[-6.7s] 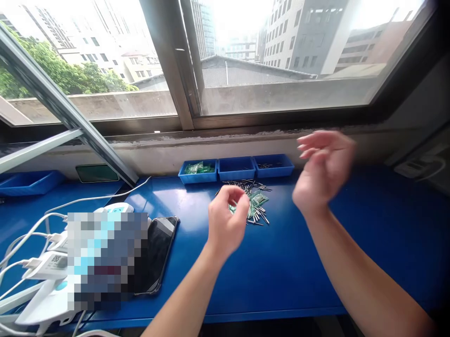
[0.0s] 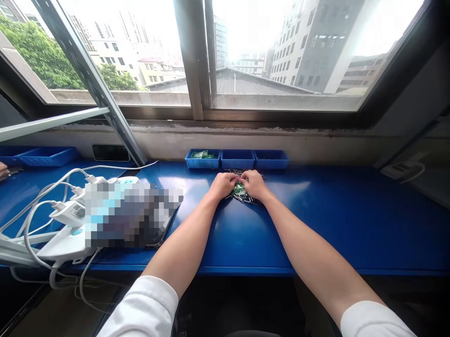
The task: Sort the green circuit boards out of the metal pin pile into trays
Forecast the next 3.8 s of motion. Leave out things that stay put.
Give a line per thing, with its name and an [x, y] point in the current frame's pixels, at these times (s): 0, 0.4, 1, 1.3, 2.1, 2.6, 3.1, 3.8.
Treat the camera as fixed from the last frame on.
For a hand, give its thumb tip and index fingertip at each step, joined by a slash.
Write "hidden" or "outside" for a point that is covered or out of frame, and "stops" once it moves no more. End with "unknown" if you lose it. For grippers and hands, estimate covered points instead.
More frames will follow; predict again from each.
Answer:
green circuit board: [239, 187] [242, 175] [240, 166] [223, 158] [212, 156] [206, 155] stops
left hand: [237, 179]/[240, 180] [241, 177]/[240, 170] [238, 170]/[233, 162] [224, 161]/[221, 162] [214, 155]/[211, 156] [195, 213]/[191, 206] [198, 220]/[196, 218] [238, 175]/[241, 174]
right hand: [241, 179]/[240, 182] [247, 172]/[247, 174] [246, 169]/[245, 166] [248, 169]/[249, 164] [247, 173]/[246, 167] [248, 174]/[245, 169] [248, 174]/[245, 170] [243, 173]/[241, 176]

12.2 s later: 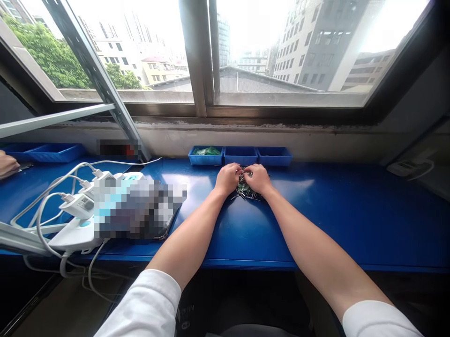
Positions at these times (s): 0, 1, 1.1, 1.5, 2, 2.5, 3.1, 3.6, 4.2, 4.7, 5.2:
left hand: [240, 171]/[243, 172] [237, 161]/[238, 164] [233, 160]/[233, 161] [230, 168]/[219, 168] [237, 169]/[227, 168] [241, 172]/[232, 169] [242, 168]/[228, 166] [240, 172]/[230, 170] [240, 171]/[237, 169] [247, 169]/[247, 166] [238, 167]/[242, 168]
right hand: [244, 174]/[242, 173] [249, 164]/[247, 162] [252, 163]/[250, 161] [266, 164]/[264, 155] [266, 166]/[271, 151] [262, 170]/[270, 153] [260, 169]/[263, 171] [250, 173]/[252, 172] [247, 169]/[246, 170] [248, 161]/[250, 164] [247, 160]/[248, 168]

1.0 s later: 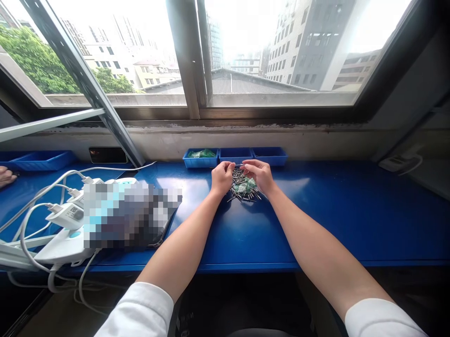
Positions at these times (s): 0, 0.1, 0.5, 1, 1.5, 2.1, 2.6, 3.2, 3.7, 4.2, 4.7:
left hand: [233, 162]/[234, 166] [229, 162]/[229, 162] [226, 170]/[216, 170] [233, 171]/[224, 170] [237, 174]/[228, 171] [238, 169]/[225, 167] [236, 173]/[227, 172] [236, 172]/[233, 170] [243, 170]/[243, 167] [235, 169]/[239, 169] [235, 168]/[238, 168]
right hand: [245, 165]/[243, 163] [248, 164]/[246, 162] [262, 164]/[260, 156] [262, 167]/[267, 151] [259, 171]/[266, 153] [257, 170]/[260, 171] [246, 174]/[249, 173] [244, 170]/[242, 171] [244, 162]/[246, 166] [243, 161]/[244, 169] [246, 162]/[242, 167]

